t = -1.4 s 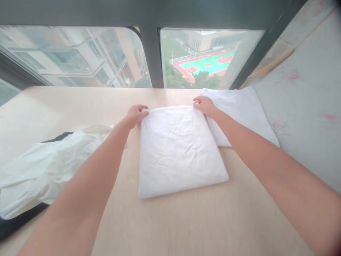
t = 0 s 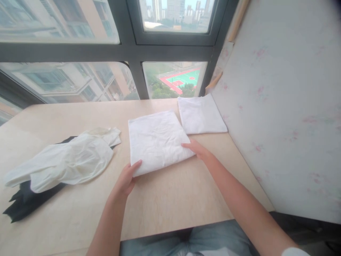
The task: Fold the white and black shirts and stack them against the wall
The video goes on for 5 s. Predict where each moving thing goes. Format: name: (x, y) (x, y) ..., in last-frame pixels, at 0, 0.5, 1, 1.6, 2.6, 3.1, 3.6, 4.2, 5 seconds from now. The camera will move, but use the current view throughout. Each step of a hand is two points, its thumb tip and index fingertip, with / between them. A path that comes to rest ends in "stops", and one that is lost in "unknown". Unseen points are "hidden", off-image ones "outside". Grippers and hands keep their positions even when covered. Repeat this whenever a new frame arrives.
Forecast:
white shirt with number print: (159, 141) (162, 165) (198, 157) (220, 62) (201, 113) (198, 112) (193, 113) (200, 117) (200, 117)
left hand: (144, 161)/(145, 158) (140, 192)/(139, 187) (123, 150)/(126, 149) (179, 69)/(178, 70) (184, 132)/(183, 134) (178, 125)/(174, 119) (177, 127)/(178, 124) (165, 149)/(167, 144) (101, 151)/(101, 146)
right hand: (180, 145)/(179, 144) (189, 170)/(184, 169) (245, 134)/(244, 140) (252, 63)/(256, 61) (223, 130)/(222, 129) (203, 115)/(202, 112) unknown

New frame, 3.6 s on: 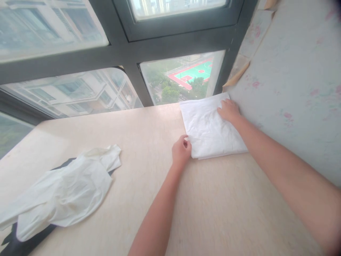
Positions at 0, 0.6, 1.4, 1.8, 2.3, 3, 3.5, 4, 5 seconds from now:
white shirt with number print: (210, 128) (224, 145) stops
white "Stay Active" T-shirt: (69, 191) (69, 191) (68, 194) (159, 195) (166, 188) (164, 193) (164, 194) (163, 197) (163, 200)
left hand: (188, 143)/(189, 138) (174, 176)/(176, 169) (92, 187)/(94, 179) (187, 246)/(195, 232) (141, 228)/(140, 213) (164, 253)/(168, 245) (139, 255)/(139, 239) outside (154, 238)/(160, 230)

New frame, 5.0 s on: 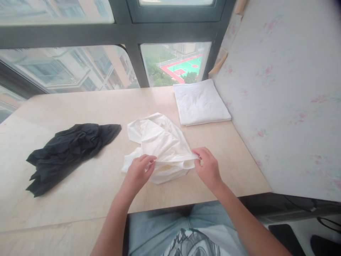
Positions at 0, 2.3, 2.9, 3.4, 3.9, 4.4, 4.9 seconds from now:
white "Stay Active" T-shirt: (158, 148) hidden (165, 132) (159, 139) (163, 139) stops

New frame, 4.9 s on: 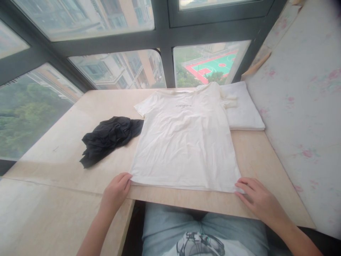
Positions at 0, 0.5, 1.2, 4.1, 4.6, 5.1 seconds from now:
white "Stay Active" T-shirt: (185, 139) (183, 138) (183, 137) hidden (184, 147) (185, 150)
left hand: (130, 180)/(132, 178) (123, 178)/(123, 176) (124, 177)/(123, 174) unknown
right hand: (239, 192)/(236, 186) (243, 192)/(238, 188) (257, 181)/(256, 179) unknown

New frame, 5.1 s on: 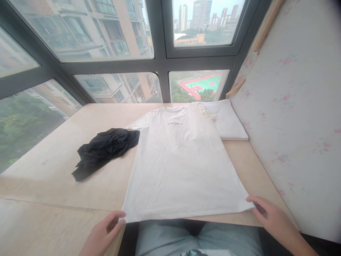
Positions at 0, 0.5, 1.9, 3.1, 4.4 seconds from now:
white "Stay Active" T-shirt: (180, 160) (181, 160) (180, 158) (174, 156) (175, 154)
left hand: (124, 221)/(125, 219) (130, 156)/(130, 149) (176, 142)/(174, 134) (236, 189)/(233, 183) (232, 192)/(232, 188)
right hand: (252, 207)/(246, 202) (235, 182)/(232, 177) (218, 113)/(219, 114) (217, 103)/(217, 103) (218, 121)/(217, 119)

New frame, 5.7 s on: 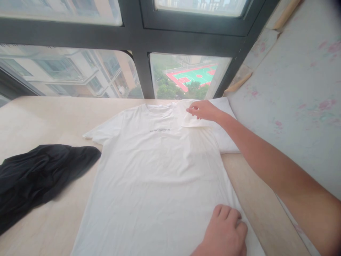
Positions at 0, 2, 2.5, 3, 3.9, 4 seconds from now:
white "Stay Active" T-shirt: (160, 174) (150, 176) (152, 184) (146, 189) (144, 189) (141, 190)
right hand: (189, 112)/(191, 114) (171, 103)/(171, 101) (169, 111)/(170, 107) (164, 125)/(163, 119) (87, 140)/(88, 139) (88, 135)/(91, 134)

